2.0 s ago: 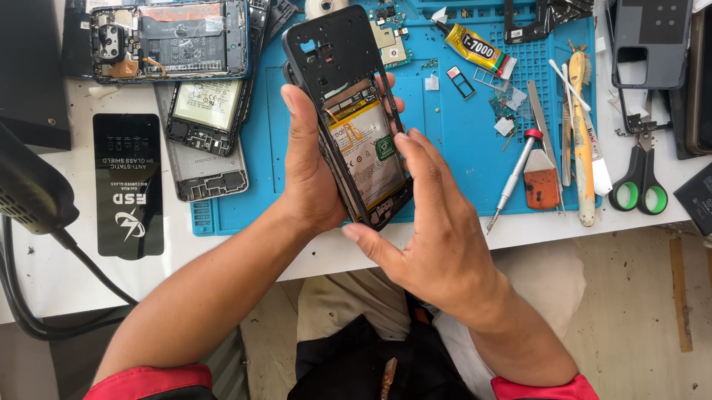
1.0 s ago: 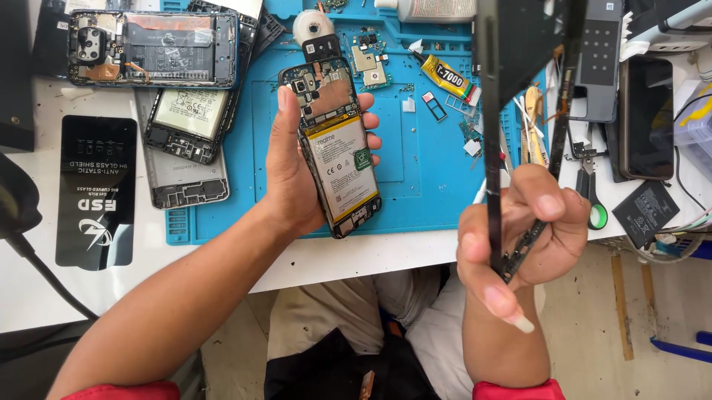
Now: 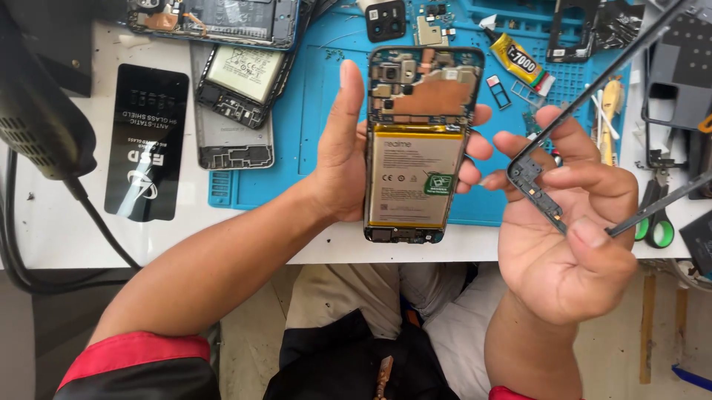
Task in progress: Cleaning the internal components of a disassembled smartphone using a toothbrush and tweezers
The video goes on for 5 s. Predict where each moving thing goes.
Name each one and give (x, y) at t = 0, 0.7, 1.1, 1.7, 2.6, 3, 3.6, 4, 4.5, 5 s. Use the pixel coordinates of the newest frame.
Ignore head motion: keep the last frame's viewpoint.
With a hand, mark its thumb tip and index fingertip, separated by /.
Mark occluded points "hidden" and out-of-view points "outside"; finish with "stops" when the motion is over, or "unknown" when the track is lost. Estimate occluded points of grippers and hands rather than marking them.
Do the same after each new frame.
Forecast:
opened realme smartphone: (418, 144) (420, 149) (440, 151) (460, 153) (468, 151) (472, 152) (476, 158) (475, 160) (477, 161) (480, 163)
black phone midframe: (634, 122) (561, 97) (498, 83) (582, 85) (567, 63) (569, 60) (590, 72) (587, 77) stops
left hand: (344, 67)/(486, 113) (385, 92)/(452, 97) (439, 201)/(428, 84) (465, 217)/(448, 82) (464, 226)/(458, 89) (464, 229)/(461, 88) (474, 231)/(469, 88) stops
right hand: (575, 230)/(550, 184) (455, 188)/(451, 174) (461, 184)/(451, 175) (471, 190)/(476, 178) (482, 199)/(485, 191) (484, 195)/(486, 187) (489, 194)/(495, 185) (486, 198)/(491, 188) (488, 200)/(493, 188) (491, 201)/(494, 190)

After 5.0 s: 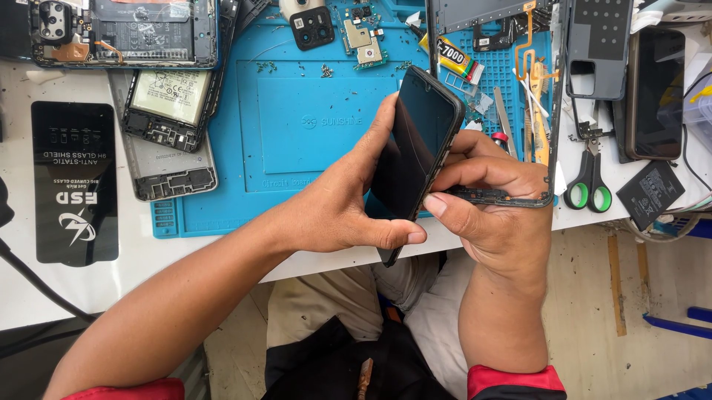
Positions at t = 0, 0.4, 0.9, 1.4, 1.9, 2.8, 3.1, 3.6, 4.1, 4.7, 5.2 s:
opened realme smartphone: (414, 162) (414, 163) (413, 162) (414, 162) (408, 160) (409, 158) (413, 159) (412, 158) (382, 144) (366, 139) (364, 138)
black phone midframe: (496, 72) (497, 71) (497, 71) (498, 70) (493, 71) (496, 71) (495, 71) (495, 69) (514, 57) (633, 86) (608, 66)
left hand: (419, 235)/(398, 90) (418, 236)/(397, 93) (417, 235)/(396, 93) (419, 236)/(395, 93) (417, 230)/(395, 92) (419, 220)/(398, 90) (420, 226)/(396, 92) (420, 224)/(400, 89) (393, 172)/(387, 90) (375, 165)/(388, 92) (374, 163)/(388, 90)
right hand: (429, 198)/(432, 187) (426, 199)/(432, 191) (426, 198)/(433, 191) (428, 198)/(433, 190) (425, 197)/(428, 185) (425, 185)/(429, 179) (429, 189)/(433, 184) (428, 188)/(432, 182) (497, 161)/(451, 159) (654, 125)/(622, 137) (594, 121)/(618, 121)

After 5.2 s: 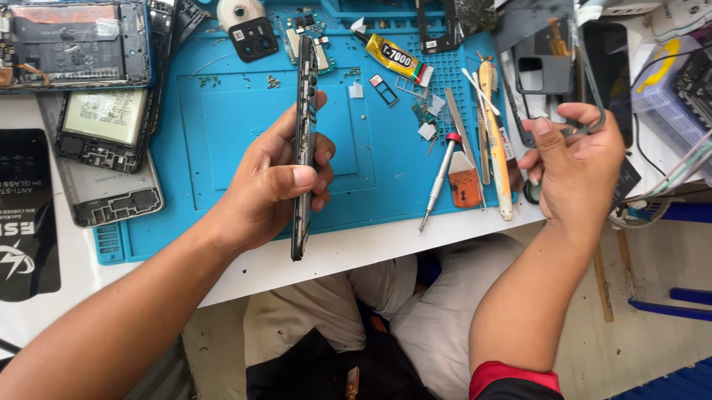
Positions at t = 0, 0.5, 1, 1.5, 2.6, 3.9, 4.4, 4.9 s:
opened realme smartphone: (303, 148) (301, 143) (329, 162) (328, 162) (321, 160) (351, 192) stops
black phone midframe: (551, 61) (528, 75) stops
long metal tweezers: (464, 142) (464, 142) (464, 142) (466, 141) (527, 128) (425, 292) (443, 276) (439, 274)
left hand: (309, 173)/(327, 98) (305, 171)/(323, 96) (338, 198)/(333, 99) (338, 197)/(330, 98) (324, 190)/(339, 116) (349, 223)/(360, 134) (353, 228)/(357, 134) (351, 225)/(366, 137)
right hand: (539, 117)/(564, 115) (554, 127)/(603, 109) (489, 174)/(485, 165) (479, 190)/(486, 184) (552, 172)/(537, 161) (366, 225)/(381, 230) (380, 234)/(410, 225) (380, 230)/(407, 225)

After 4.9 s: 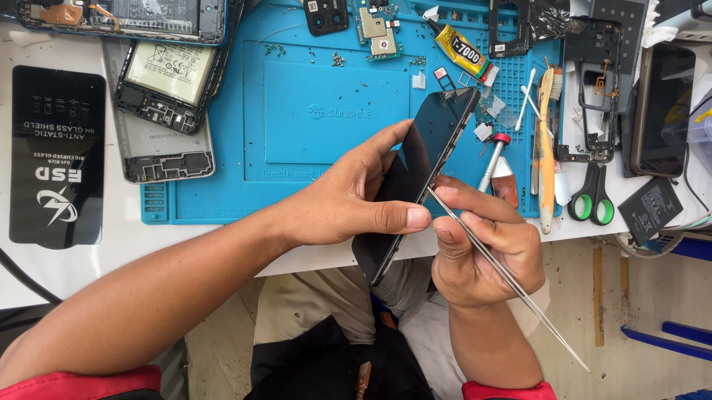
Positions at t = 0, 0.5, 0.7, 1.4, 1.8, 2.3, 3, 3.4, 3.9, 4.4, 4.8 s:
long metal tweezers: (507, 278) (496, 281) (497, 280) (499, 280) (504, 274) (512, 273) (517, 272) (521, 272) (527, 264) (525, 265) (530, 261)
left hand: (422, 216)/(434, 128) (422, 222)/(410, 121) (424, 221)/(408, 122) (421, 219)/(410, 122) (424, 223)/(414, 122) (426, 227)/(427, 126) (428, 229)/(438, 128) (424, 225)/(425, 123) (427, 229)/(437, 129) (424, 226)/(431, 127) (422, 227)/(412, 127)
right hand: (447, 225)/(473, 223) (446, 213)/(475, 228) (449, 215)/(473, 227) (446, 220)/(472, 228) (449, 212)/(478, 223) (455, 208)/(484, 218) (457, 207)/(483, 218) (449, 211)/(479, 219) (458, 206)/(485, 212) (450, 218)/(478, 219) (453, 214)/(483, 215)

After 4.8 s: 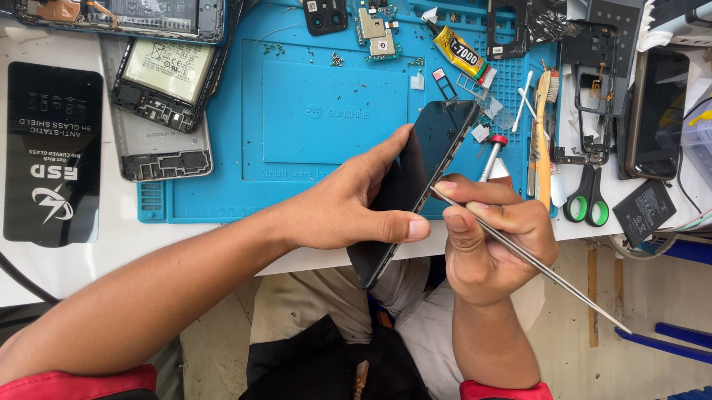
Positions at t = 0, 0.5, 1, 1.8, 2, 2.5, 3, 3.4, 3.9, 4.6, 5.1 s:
long metal tweezers: (530, 260) (531, 259) (530, 260) (523, 269) (525, 268) (526, 263) (524, 264) (524, 265) (526, 263) (528, 262) (505, 281)
left hand: (421, 225)/(412, 126) (423, 228)/(420, 126) (421, 228)/(412, 128) (420, 224)/(414, 127) (420, 224)/(414, 127) (420, 227)/(414, 128) (420, 229)/(416, 130) (419, 227)/(412, 129) (419, 227)/(412, 128) (422, 230)/(418, 129) (429, 229)/(444, 134)
right hand: (453, 213)/(482, 214) (462, 206)/(486, 210) (460, 207)/(487, 212) (445, 225)/(473, 227) (448, 224)/(474, 226) (451, 213)/(480, 213) (454, 210)/(483, 215) (451, 220)/(477, 218) (451, 214)/(480, 212) (458, 206)/(487, 218) (453, 207)/(481, 224)

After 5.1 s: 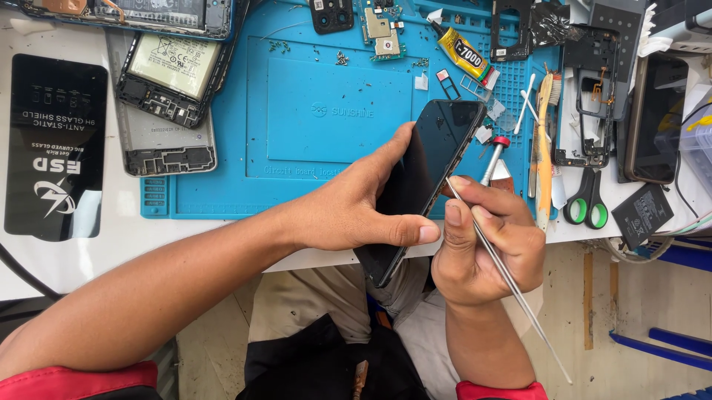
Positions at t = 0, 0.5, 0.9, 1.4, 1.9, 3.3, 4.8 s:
long metal tweezers: (508, 280) (522, 272) (501, 277) (534, 257) (496, 267) (522, 262) (527, 250)
left hand: (434, 228)/(449, 134) (430, 228)/(429, 124) (429, 226)/(407, 120) (430, 225)/(410, 122) (435, 215)/(436, 128) (432, 223)/(418, 128) (427, 224)/(416, 132)
right hand: (457, 207)/(485, 224) (455, 207)/(490, 217) (450, 203)/(477, 220) (458, 197)/(489, 212) (456, 198)/(484, 216) (453, 202)/(482, 217) (452, 222)/(480, 213)

